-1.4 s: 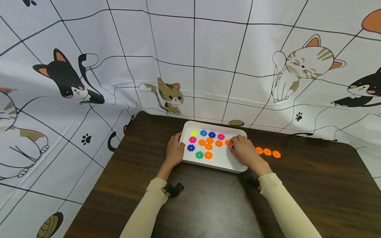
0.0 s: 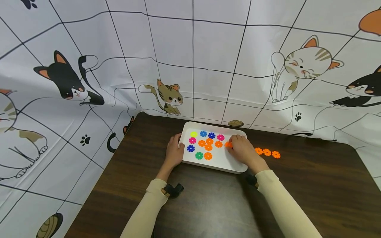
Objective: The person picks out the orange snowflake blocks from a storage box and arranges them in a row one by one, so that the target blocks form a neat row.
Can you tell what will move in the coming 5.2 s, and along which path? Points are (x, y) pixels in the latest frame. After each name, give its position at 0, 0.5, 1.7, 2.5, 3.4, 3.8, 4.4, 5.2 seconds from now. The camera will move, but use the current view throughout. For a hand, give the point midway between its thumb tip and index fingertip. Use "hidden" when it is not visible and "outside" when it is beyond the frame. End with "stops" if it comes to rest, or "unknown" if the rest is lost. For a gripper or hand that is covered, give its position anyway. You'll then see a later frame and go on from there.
orange snowflake block: (229, 145) (235, 144) (258, 148) (280, 152) (286, 155) stops
right hand: (227, 145) (232, 145) (255, 149) (275, 152) (282, 155) (282, 155) (274, 151) (257, 148)

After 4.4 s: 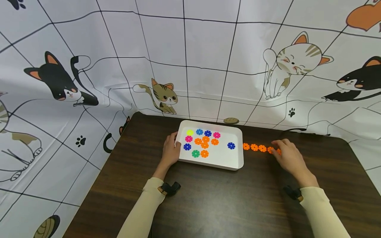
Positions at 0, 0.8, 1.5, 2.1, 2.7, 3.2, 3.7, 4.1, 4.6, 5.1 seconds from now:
right hand: (269, 147) (252, 144) (234, 141) (222, 143) (214, 144) (213, 144) (212, 143) (212, 143) (215, 143) (219, 144)

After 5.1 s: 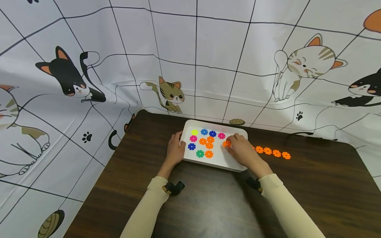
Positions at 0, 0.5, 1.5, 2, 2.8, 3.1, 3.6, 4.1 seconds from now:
orange snowflake block: (227, 143) (239, 144) (264, 149) (275, 153) (292, 155) (296, 156) stops
right hand: (225, 145) (237, 145) (259, 149) (269, 153) (285, 154) (291, 156) (294, 157) (291, 154)

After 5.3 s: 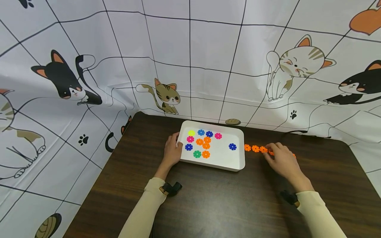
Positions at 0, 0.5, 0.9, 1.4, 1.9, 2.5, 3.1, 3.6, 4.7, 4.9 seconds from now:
orange snowflake block: (206, 154) (206, 154) (206, 154) (206, 154) (206, 154) (206, 154) (205, 154) (206, 154) (224, 150) (229, 149)
right hand: (262, 151) (251, 148) (242, 147) (229, 148) (217, 149) (207, 153) (203, 155) (205, 154) (222, 152) (227, 151)

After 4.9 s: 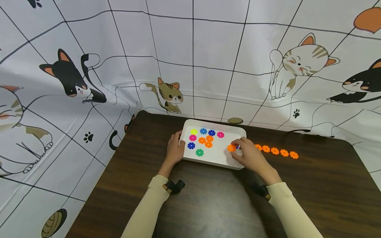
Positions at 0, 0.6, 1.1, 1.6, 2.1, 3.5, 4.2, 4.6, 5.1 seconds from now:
orange snowflake block: (232, 148) (245, 148) (255, 149) (263, 150) (271, 151) (293, 154) (301, 155) (305, 156) (304, 157)
right hand: (229, 150) (242, 149) (252, 150) (259, 151) (266, 152) (288, 155) (298, 156) (302, 157) (302, 158)

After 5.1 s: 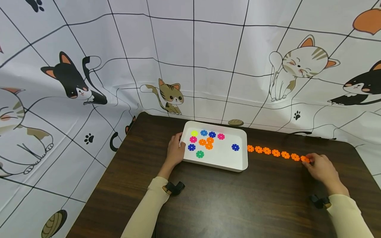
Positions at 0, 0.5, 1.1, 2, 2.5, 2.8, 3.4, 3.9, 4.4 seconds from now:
right hand: (303, 160) (300, 158) (290, 154) (271, 148) (263, 146) (254, 143) (239, 143) (228, 143) (220, 146)

